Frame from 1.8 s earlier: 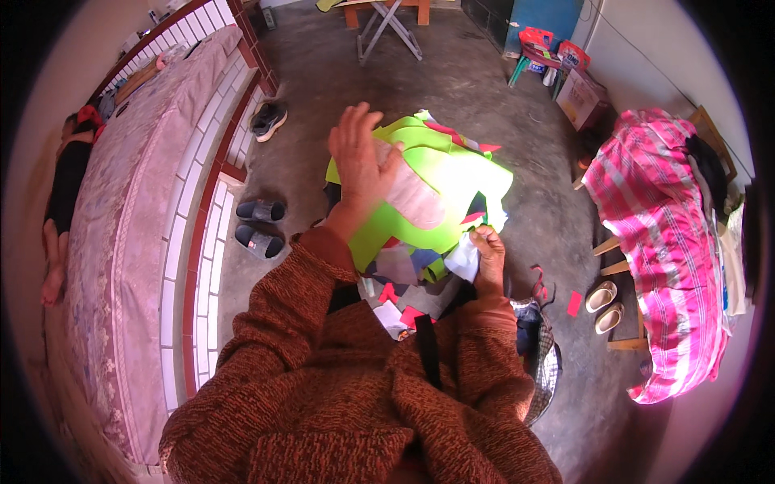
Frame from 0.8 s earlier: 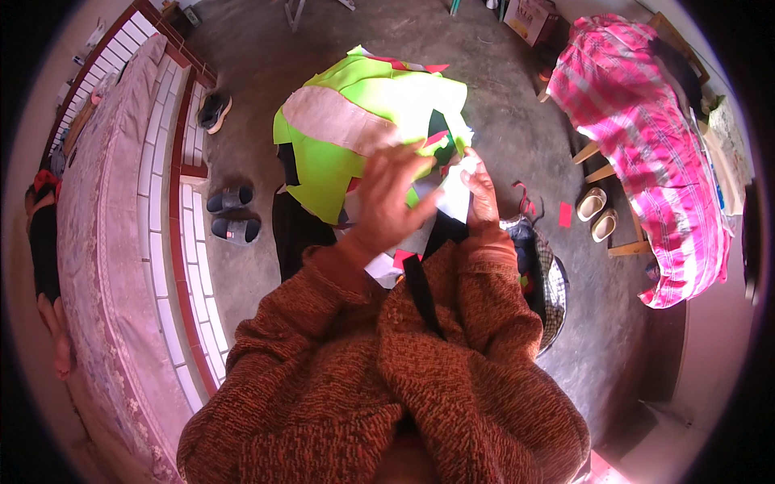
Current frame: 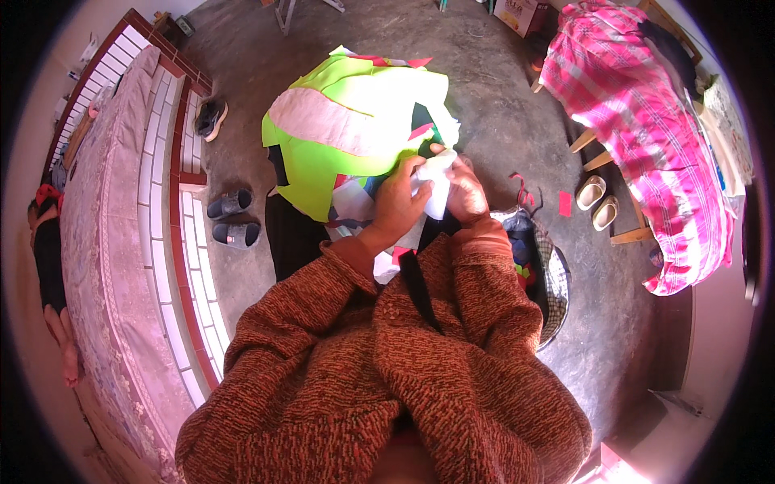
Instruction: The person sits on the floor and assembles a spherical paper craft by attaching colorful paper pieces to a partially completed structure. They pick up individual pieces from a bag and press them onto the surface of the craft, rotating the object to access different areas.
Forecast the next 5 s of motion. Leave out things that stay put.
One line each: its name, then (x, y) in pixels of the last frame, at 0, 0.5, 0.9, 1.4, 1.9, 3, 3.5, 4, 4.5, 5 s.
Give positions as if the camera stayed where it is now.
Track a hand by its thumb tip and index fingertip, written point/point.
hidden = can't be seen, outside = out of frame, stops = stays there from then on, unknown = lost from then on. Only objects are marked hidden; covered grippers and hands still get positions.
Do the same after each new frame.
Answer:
pale white fabric piece: (434, 184) (429, 190) (418, 167) (366, 74) (367, 89) stops
large neon green fabric piece: hidden hidden hidden hidden hidden (499, 264) (499, 264) (505, 265) (526, 265) (527, 274)
left hand: (432, 185)/(423, 162) (430, 177)/(423, 172) (415, 131)/(415, 129) (337, 41)/(338, 45) (345, 47)/(329, 26) (377, 77)/(380, 67) (372, 77)/(372, 65) (366, 78)/(369, 66) (381, 74)/(383, 67) (378, 75)/(376, 68)
right hand: (452, 167)/(435, 146) (434, 184)/(427, 156) (436, 175)/(434, 163) (445, 167)/(439, 161) (442, 166)/(436, 162) (498, 311)/(498, 310) (479, 296)/(500, 289) (486, 308)/(494, 302) (533, 278)/(539, 270) (537, 282)/(545, 277)

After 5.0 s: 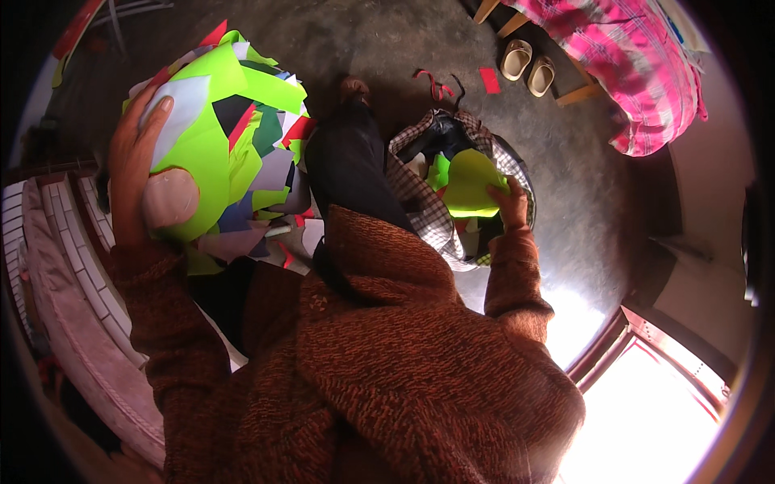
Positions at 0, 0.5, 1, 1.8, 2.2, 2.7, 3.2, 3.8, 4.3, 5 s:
large neon green fabric piece: (472, 184) (469, 184) (487, 195) (463, 158) (254, 175) (241, 214) (263, 216) (300, 209) (293, 219) (340, 208)
green, orange and blue fabric bunch: hidden hidden hidden hidden (347, 214) (334, 193) (325, 186) (307, 201) (393, 163) (401, 161)
navy fabric piece: hidden hidden hidden hidden (279, 170) (270, 191) (284, 195) (275, 153) (321, 123) (341, 134)
left hand: (164, 98)/(166, 84) (163, 98)/(163, 82) (165, 96)/(164, 83) (113, 145)/(102, 124) (236, 202)/(275, 162) (244, 215)/(276, 178) (253, 224)/(280, 182) (255, 191)/(299, 164) (202, 216)/(259, 168) (332, 234)/(314, 164)
right hand: (488, 187)/(495, 177) (489, 188)/(494, 177) (509, 178)/(511, 168) (503, 143)/(493, 115) (266, 251)/(244, 227) (283, 272)/(272, 262) (279, 288)/(262, 214) (321, 204)/(312, 189) (420, 142)/(379, 122) (418, 141)/(378, 126)

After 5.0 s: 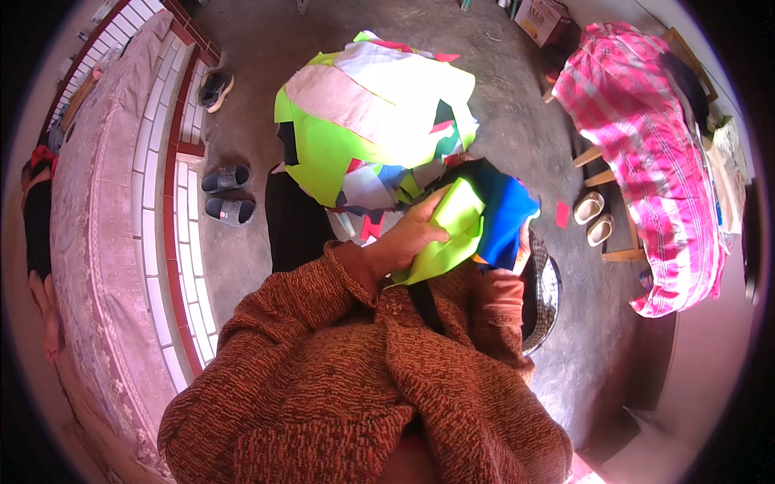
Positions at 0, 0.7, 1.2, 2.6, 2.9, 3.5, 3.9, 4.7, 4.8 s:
large neon green fabric piece: (448, 230) (391, 90) (389, 97) (388, 125) stops
green, orange and blue fabric bunch: (509, 221) (484, 224) (488, 227) (465, 200) (441, 201) (428, 167) (425, 78) (392, 68) (392, 68)
navy fabric piece: (482, 181) (458, 197) (461, 199) (460, 237) (470, 231) (470, 216) stops
left hand: (448, 237)/(461, 186) (331, 31)/(319, 20) (335, 66)/(330, 53) (461, 199)/(460, 197) (432, 188)/(442, 188) (409, 144)/(431, 140) (376, 42)/(399, 43) (343, 55)/(356, 25) (344, 64)/(367, 43)
right hand: (527, 215)/(508, 191) (508, 226)/(494, 208) (510, 224)/(495, 208) (502, 216)/(463, 194) (515, 213)/(483, 192) (503, 224)/(493, 195) stops

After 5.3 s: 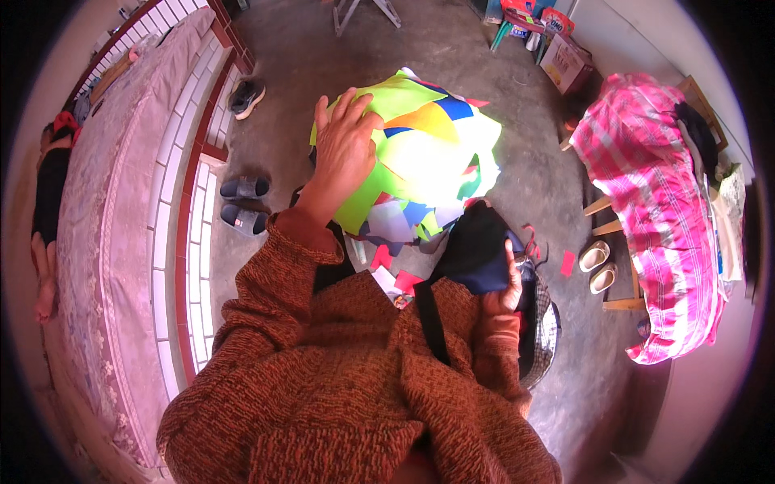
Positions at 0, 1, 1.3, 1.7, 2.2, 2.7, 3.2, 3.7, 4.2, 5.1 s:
navy fabric piece: (477, 250) (479, 240) (478, 236) (481, 220) (403, 131) (415, 153) stops
white curved fabric piece: hidden hidden hidden hidden hidden hidden (495, 310) (495, 310) (489, 320) (506, 335)
long red fabric piece: hidden hidden hidden hidden hidden hidden (513, 323) (513, 323) (513, 323) (520, 340)
red and green fabric bunch: hidden hidden hidden hidden hidden hidden (497, 342) (497, 342) (474, 339) (500, 321)
left hand: (361, 134)/(375, 125) (479, 268)/(477, 232) (464, 238)/(468, 232) (485, 182)/(488, 188) (348, 75)/(343, 73) (415, 107)/(405, 77) (412, 117)/(412, 93) (393, 112)/(393, 87) (383, 110)/(379, 86) (383, 111)/(383, 88)
right hand: (515, 264)/(505, 239) (512, 263)/(492, 238) (523, 258)/(499, 237) (515, 256)/(502, 236) (509, 256)/(498, 237) (516, 264)/(503, 245) (488, 359)/(488, 357) (474, 346)/(480, 346) (481, 329)/(493, 339) (500, 348)/(503, 351)

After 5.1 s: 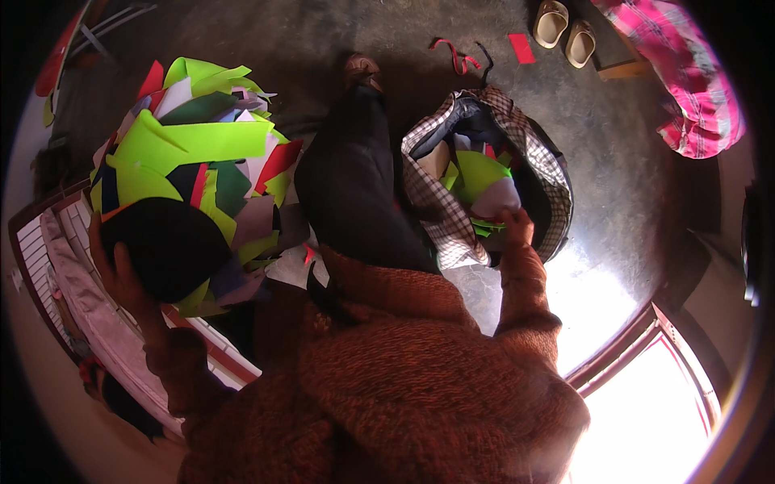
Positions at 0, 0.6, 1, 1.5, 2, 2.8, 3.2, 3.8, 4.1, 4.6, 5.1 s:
navy fabric piece: (166, 248) (166, 248) (166, 248) (166, 248) (151, 225) (162, 191) stops
white curved fabric piece: (496, 198) (560, 198) (582, 174) (525, 136) (351, 200) (357, 196) (331, 215) (319, 216) (289, 276) (275, 295) (261, 330)
long red fabric piece: (520, 187) (534, 203) (555, 193) (511, 157) (410, 182) (409, 179) (392, 188) (386, 199) (377, 215) (361, 215) (366, 215)
red and green fabric bunch: (482, 179) (524, 184) (532, 188) (446, 179) (337, 228) (339, 226) (331, 241) (325, 253) (328, 284) (317, 296) (320, 293)
left hand: (115, 241)/(98, 215) (115, 235)/(100, 209) (119, 235)/(100, 218) (119, 270)/(89, 268) (138, 288)/(113, 293) (185, 269)/(173, 267) (223, 268)/(211, 263) (308, 277)/(273, 252) (294, 262)/(281, 246) (252, 241)/(267, 237) (258, 237)/(261, 237)
right hand: (502, 209)/(509, 206) (574, 213)/(566, 197) (575, 184)/(550, 164) (511, 144)/(471, 118) (336, 224)/(329, 186) (335, 206)/(326, 170) (357, 177)/(326, 161) (362, 197)/(328, 180) (343, 228)/(326, 186) (336, 262)/(316, 209) (338, 257)/(317, 200)

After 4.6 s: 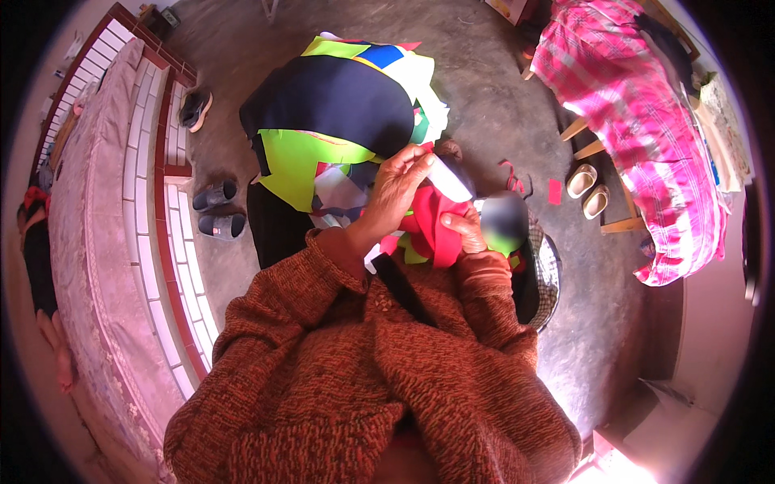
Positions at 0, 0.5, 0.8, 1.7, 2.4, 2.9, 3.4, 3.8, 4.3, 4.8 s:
white curved fabric piece: (449, 180) (449, 180) (452, 179) (461, 23) (373, 72) stops
long red fabric piece: (440, 220) (441, 224) (441, 227) (454, 205) (453, 208) (451, 208) (446, 215) (446, 211) (441, 194) (428, 173)
red and green fabric bunch: (415, 232) (414, 234) (413, 235) (418, 223) (418, 221) (415, 219) (414, 239) (413, 240) (413, 233) (460, 222)
left hand: (432, 158)/(435, 164) (432, 160)/(429, 163) (435, 160)/(428, 159) (424, 5)/(431, 9) (343, 46)/(342, 33) (366, 50)/(364, 24) (446, 189)/(426, 181) (442, 188)/(432, 187) (431, 168)/(422, 167) (404, 146)/(398, 144)
right hand: (442, 217)/(441, 184) (442, 217)/(442, 182) (444, 218)/(445, 188) (446, 218)/(449, 181) (447, 214)/(449, 183) (441, 214)/(447, 182) (437, 214)/(442, 186) (435, 215)/(437, 189) (452, 197)/(443, 190) (475, 202)/(482, 197)

